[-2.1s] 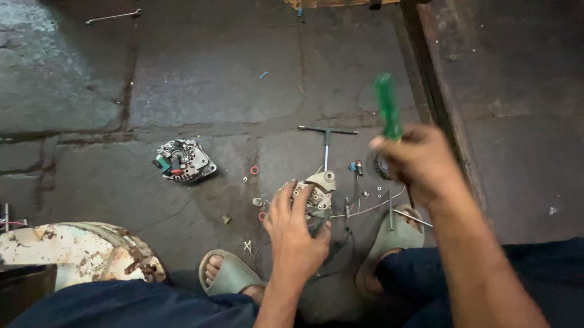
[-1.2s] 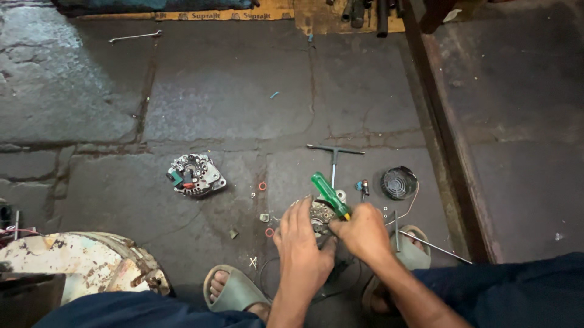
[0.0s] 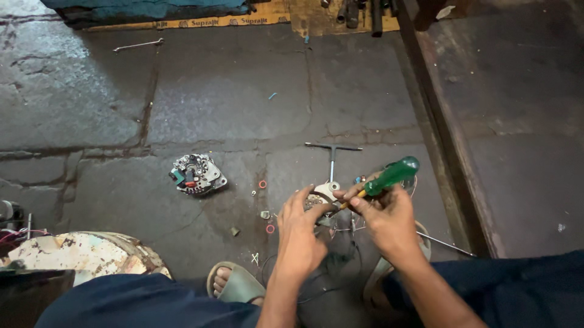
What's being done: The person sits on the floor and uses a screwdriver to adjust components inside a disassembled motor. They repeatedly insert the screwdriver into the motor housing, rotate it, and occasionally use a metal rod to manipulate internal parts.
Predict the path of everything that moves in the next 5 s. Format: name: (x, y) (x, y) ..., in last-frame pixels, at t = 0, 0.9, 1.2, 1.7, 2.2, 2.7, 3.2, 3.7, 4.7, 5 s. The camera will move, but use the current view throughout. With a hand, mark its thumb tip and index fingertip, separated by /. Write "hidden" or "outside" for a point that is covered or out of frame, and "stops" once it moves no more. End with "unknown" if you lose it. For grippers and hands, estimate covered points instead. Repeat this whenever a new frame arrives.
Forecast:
green-handled screwdriver: (372, 188) (362, 197) (336, 201) (348, 199) (352, 193) (338, 190) (332, 188) (303, 181) (230, 199) (231, 195)
left hand: (328, 235)/(331, 207) (329, 236)/(326, 205) (325, 221)/(326, 203) (333, 227)/(333, 210) (339, 222)/(332, 208) (340, 222)/(330, 207) (337, 220)/(327, 210) (329, 211)/(319, 205) (292, 196)/(283, 192) (290, 199)/(282, 193)
right hand: (356, 200)/(362, 186) (346, 208)/(351, 197) (344, 218)/(335, 207) (340, 215)/(338, 203) (339, 210)/(339, 190) (341, 215)/(340, 211) (331, 215)/(328, 214) (341, 211)/(336, 208) (396, 204)/(394, 205) (379, 226)/(379, 227)

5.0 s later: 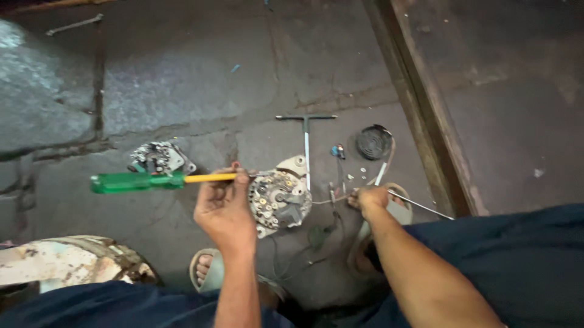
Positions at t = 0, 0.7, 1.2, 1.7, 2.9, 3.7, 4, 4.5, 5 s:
green-handled screwdriver: (175, 180) (264, 151) (271, 171) (278, 172) (267, 241) (278, 206) (270, 224) (270, 219) (270, 214)
left hand: (243, 176)/(234, 171) (265, 187)/(266, 170) (267, 196)/(270, 186) (271, 200)/(273, 190) (293, 234)/(244, 187) (273, 215)/(272, 201) (277, 224)/(262, 196) (269, 218)/(262, 204) (275, 216)/(264, 206)
right hand: (357, 190)/(356, 191) (273, 168)/(259, 151) (263, 200)/(263, 188) (271, 201)/(267, 190) (252, 175)/(294, 208) (251, 260)/(240, 220) (259, 237)/(260, 210) (267, 250)/(250, 219) (262, 229)/(276, 207)

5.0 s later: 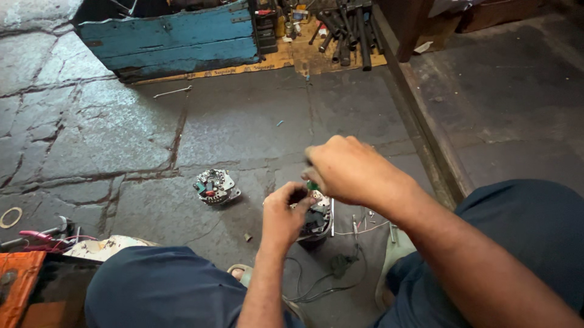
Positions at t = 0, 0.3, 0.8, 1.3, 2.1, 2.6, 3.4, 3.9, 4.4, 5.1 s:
green-handled screwdriver: (311, 186) (311, 182) (314, 192) (312, 188) (313, 188) (312, 185) (302, 178) (291, 177) (259, 175) (288, 216)
left hand: (312, 199)/(305, 191) (305, 198)/(304, 191) (307, 199)/(308, 189) (309, 198)/(310, 187) (312, 199)/(307, 187) (309, 201)/(308, 186) (301, 194)/(303, 186) (297, 193)/(298, 185) (271, 192)/(276, 186) (317, 222)/(305, 232)
right hand: (309, 178)/(318, 171) (304, 192)/(297, 179) (320, 193)/(311, 182) (326, 187)/(310, 180) (320, 181)/(320, 175) (321, 186)/(313, 176) (310, 216)/(306, 203) (312, 210)/(306, 198) (337, 190)/(336, 191) (337, 203)/(337, 203)

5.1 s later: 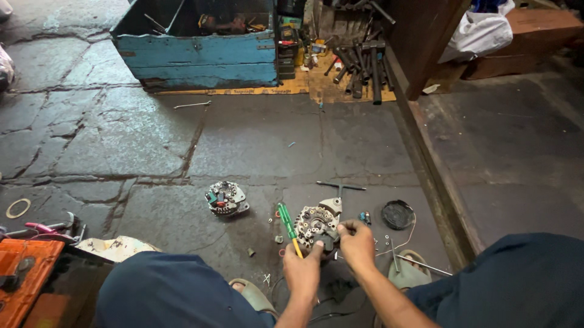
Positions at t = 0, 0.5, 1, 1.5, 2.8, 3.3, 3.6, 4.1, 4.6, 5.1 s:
green-handled screwdriver: (292, 235) (239, 218) (194, 213) (205, 202) (224, 196) (234, 209) (238, 208) (240, 206) stops
black regulator and brush holder: (324, 241) (274, 217) (238, 195) (239, 185) (263, 187) (272, 207) (274, 205) (277, 205) stops
small red ring: hidden (280, 254) (280, 254) hidden (301, 288) (321, 222) stops
left hand: (320, 244)/(307, 253) (267, 222)/(257, 229) (229, 211)/(217, 223) (237, 204)/(227, 211) (253, 199)/(245, 209) (262, 211)/(254, 221) (266, 209)/(258, 219) (268, 209)/(261, 219) stops
right hand: (340, 227)/(339, 227) (379, 222)/(376, 223) (343, 270)/(338, 273) (279, 265)/(285, 256) (308, 289)/(306, 286) (329, 223)/(327, 224) (326, 222)/(324, 222) (325, 227)/(328, 221) (326, 229)/(326, 220) (323, 226)/(322, 213)

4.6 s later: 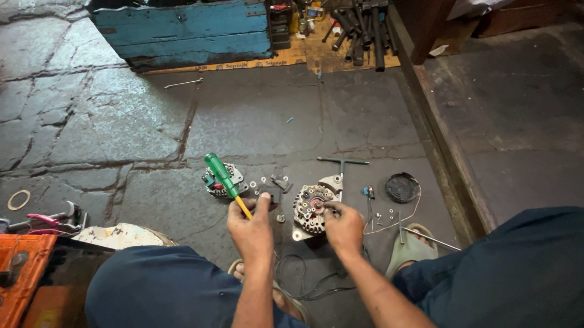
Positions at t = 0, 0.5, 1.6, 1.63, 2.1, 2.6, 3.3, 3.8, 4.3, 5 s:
green-handled screwdriver: (234, 193) (236, 193) (237, 193) (237, 193) (237, 194) (237, 194) (266, 197) (280, 204) (288, 209) (288, 212)
black regulator and brush holder: (270, 191) (272, 193) (273, 192) (273, 192) (273, 193) (273, 193) (304, 207) (327, 224) stops
left hand: (264, 195)/(256, 206) (266, 195)/(258, 206) (266, 195)/(259, 206) (266, 195)/(259, 206) (267, 195)/(259, 205) (267, 196)/(261, 205) (295, 208)/(287, 213) (305, 230)/(297, 224) (315, 231)/(302, 230) (316, 228)/(304, 229)
right hand: (326, 210)/(326, 201) (323, 208)/(321, 194) (323, 219)/(320, 210) (323, 219)/(319, 209) (322, 217)/(320, 208) (323, 214)/(324, 204) (343, 196)/(331, 205) (342, 216)/(339, 223) (338, 215)/(347, 226) (332, 215)/(337, 213)

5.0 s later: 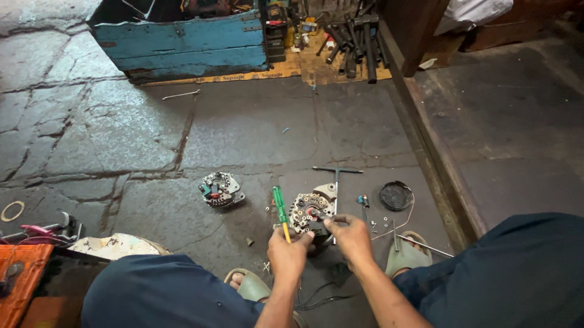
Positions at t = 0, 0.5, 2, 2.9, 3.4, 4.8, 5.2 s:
green-handled screwdriver: (283, 219) (278, 205) (266, 211) (287, 206) stops
left hand: (311, 234)/(299, 236) (301, 217)/(284, 221) (289, 230)/(283, 213) (330, 233)/(295, 195) (326, 229)/(296, 196) (330, 233)/(294, 198) (331, 232)/(294, 197)
right hand: (326, 221)/(332, 219) (328, 223)/(332, 216) (326, 220)/(332, 210) (325, 221)/(328, 210) (313, 220)/(329, 209) (352, 223)/(343, 222) (330, 208)/(328, 209)

